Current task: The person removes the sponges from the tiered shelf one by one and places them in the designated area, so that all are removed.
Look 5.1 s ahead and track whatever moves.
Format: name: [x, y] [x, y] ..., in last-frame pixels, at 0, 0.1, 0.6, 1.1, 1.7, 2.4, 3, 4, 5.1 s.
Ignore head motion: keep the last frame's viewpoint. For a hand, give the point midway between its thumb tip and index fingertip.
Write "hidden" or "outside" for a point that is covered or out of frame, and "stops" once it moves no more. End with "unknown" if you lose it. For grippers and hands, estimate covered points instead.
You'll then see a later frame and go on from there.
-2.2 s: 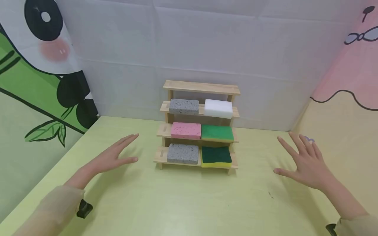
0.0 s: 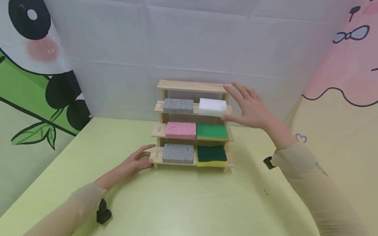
gray speckled sponge: [178, 106] [178, 106] [178, 106] [178, 106] [178, 106] [178, 106] [178, 106] [177, 106] [196, 94]
right hand: [218, 103] [215, 102] [201, 97] [190, 93] [182, 95] [181, 102] [182, 105] [181, 106] [201, 95]

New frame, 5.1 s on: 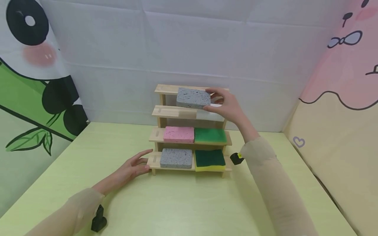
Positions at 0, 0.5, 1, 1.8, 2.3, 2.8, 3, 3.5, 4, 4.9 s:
gray speckled sponge: [194, 98] [213, 98] [229, 99] [247, 100] [247, 108] [246, 117] [245, 122] [242, 133] [241, 139] [240, 141]
right hand: [199, 99] [218, 99] [235, 100] [252, 102] [252, 109] [250, 118] [249, 122] [245, 132] [243, 138] [242, 140]

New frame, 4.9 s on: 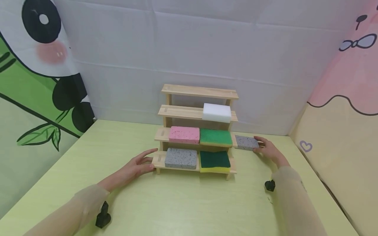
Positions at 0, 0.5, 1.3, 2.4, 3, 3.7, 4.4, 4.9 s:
right hand: [248, 143] [248, 143] [249, 144] [240, 115] [228, 109] [222, 110] stops

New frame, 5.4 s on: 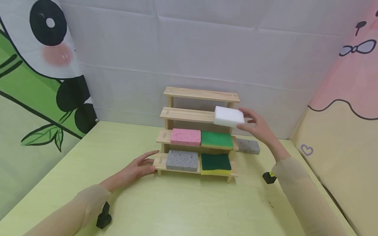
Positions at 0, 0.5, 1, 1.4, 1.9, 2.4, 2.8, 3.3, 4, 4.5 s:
white sponge: [229, 117] [245, 116] [258, 119] [265, 121] [269, 126] [274, 133] [275, 140] [275, 146] [276, 149] [276, 149]
right hand: [232, 117] [249, 118] [262, 120] [269, 122] [271, 126] [275, 133] [276, 141] [276, 146] [278, 150] [278, 150]

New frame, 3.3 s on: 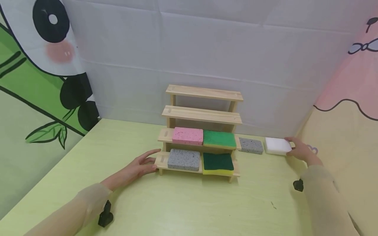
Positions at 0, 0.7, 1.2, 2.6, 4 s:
right hand: [280, 146] [281, 150] [282, 150] [280, 151] [268, 126]

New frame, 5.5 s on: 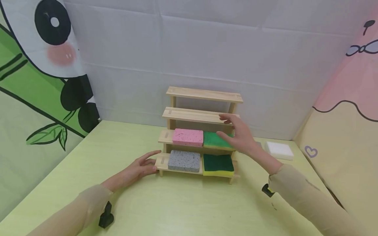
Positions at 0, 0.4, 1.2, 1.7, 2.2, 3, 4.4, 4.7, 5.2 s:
pink sponge: [188, 137] [188, 137] [188, 137] [188, 137] [188, 137] [187, 135] [226, 125] [236, 127] [249, 128]
right hand: [213, 124] [204, 129] [194, 133] [192, 136] [191, 137] [191, 136] [229, 128] [239, 130] [253, 130]

